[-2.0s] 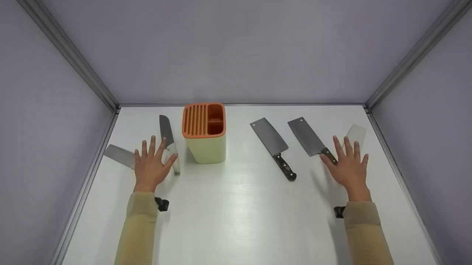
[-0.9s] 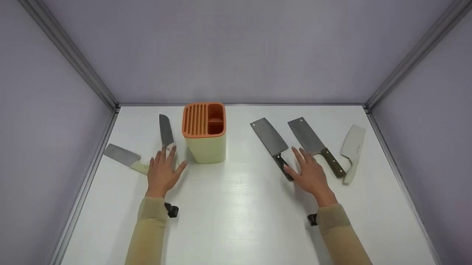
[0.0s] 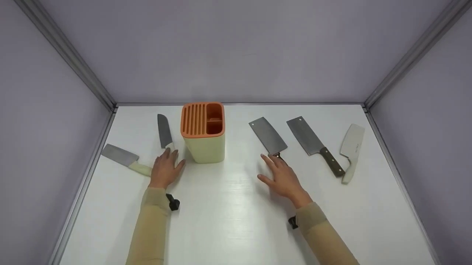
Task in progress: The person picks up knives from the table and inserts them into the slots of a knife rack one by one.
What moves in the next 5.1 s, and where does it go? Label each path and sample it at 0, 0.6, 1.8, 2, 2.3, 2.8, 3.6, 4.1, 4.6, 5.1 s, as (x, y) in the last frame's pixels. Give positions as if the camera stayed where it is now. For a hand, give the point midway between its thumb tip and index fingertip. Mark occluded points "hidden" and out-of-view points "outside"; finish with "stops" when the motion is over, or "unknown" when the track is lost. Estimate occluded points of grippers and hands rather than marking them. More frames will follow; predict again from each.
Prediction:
santoku knife with white handle: (166, 139) (172, 144) (172, 147) (172, 147) (171, 145) (171, 145) (208, 162) (225, 163) stops
left hand: (182, 154) (184, 158) (187, 159) (186, 157) (183, 152) (175, 141) (210, 146) (230, 154) (237, 158) (233, 153)
right hand: (261, 164) (254, 167) (247, 170) (247, 169) (246, 167) (244, 161) (240, 148) (233, 140) (229, 153) (229, 149)

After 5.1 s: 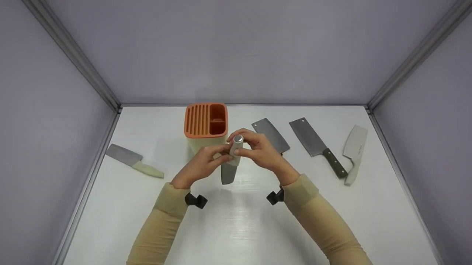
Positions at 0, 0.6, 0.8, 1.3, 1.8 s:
santoku knife with white handle: (231, 165) (239, 161) (242, 159) (243, 157) (239, 145)
left hand: (236, 153) (228, 150) (223, 150) (198, 143) (183, 135)
right hand: (232, 149) (236, 139) (241, 135) (240, 131) (235, 117)

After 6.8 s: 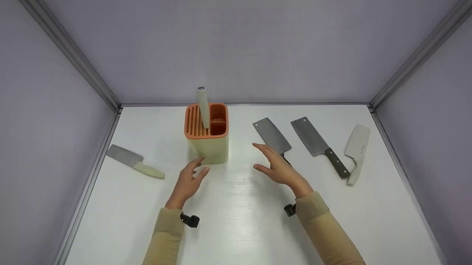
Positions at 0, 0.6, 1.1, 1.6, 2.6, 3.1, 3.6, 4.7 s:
steel cleaver with black riveted handle: (277, 145) (277, 145) (277, 145) (277, 145) (279, 142) (277, 141) (273, 151) (269, 158)
left hand: (208, 161) (227, 163) (239, 164) (250, 165) (262, 160) (265, 151) (268, 143) (277, 135)
right hand: (254, 153) (283, 163) (293, 172) (293, 174) (298, 156) (296, 132) (280, 127) (272, 143)

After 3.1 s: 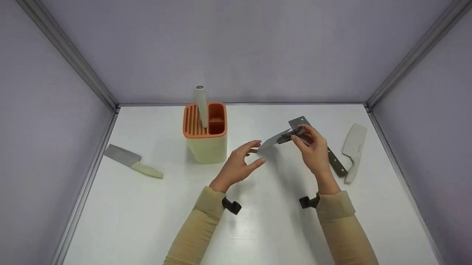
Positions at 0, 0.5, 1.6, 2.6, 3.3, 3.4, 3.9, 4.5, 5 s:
steel cleaver with black riveted handle: (275, 140) (272, 150) (268, 157) (265, 157) (262, 161) (260, 162) (246, 166) (225, 172) (207, 161)
left hand: (264, 150) (267, 142) (275, 133) (278, 136) (273, 136) (271, 137) (259, 138) (234, 139) (208, 130)
right hand: (294, 131) (279, 126) (271, 142) (272, 146) (275, 141) (276, 141) (269, 138) (256, 137) (249, 138)

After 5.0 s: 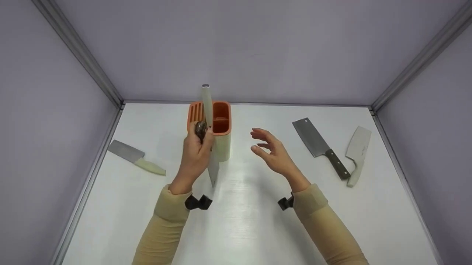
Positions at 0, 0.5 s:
steel cleaver with black riveted handle: (211, 159) (195, 145)
left hand: (213, 128) (187, 113)

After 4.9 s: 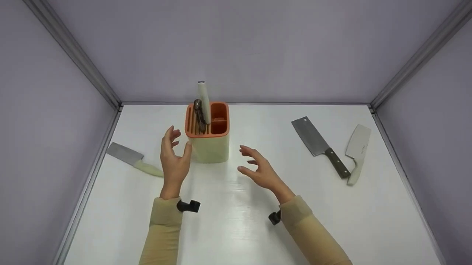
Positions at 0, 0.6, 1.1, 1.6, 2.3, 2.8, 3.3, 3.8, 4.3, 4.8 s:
small cleaver with pale green handle: (134, 160) (134, 160) (134, 160) (134, 160) (134, 159) (138, 159) (140, 161) (143, 160) (147, 158) (166, 146)
left hand: (185, 133) (174, 154) (163, 163) (160, 169) (162, 170) (170, 166) (176, 164) (176, 158) (176, 151) (176, 143)
right hand: (240, 155) (230, 165) (221, 168) (211, 173) (206, 179) (203, 178) (203, 178) (204, 173) (205, 168) (213, 158)

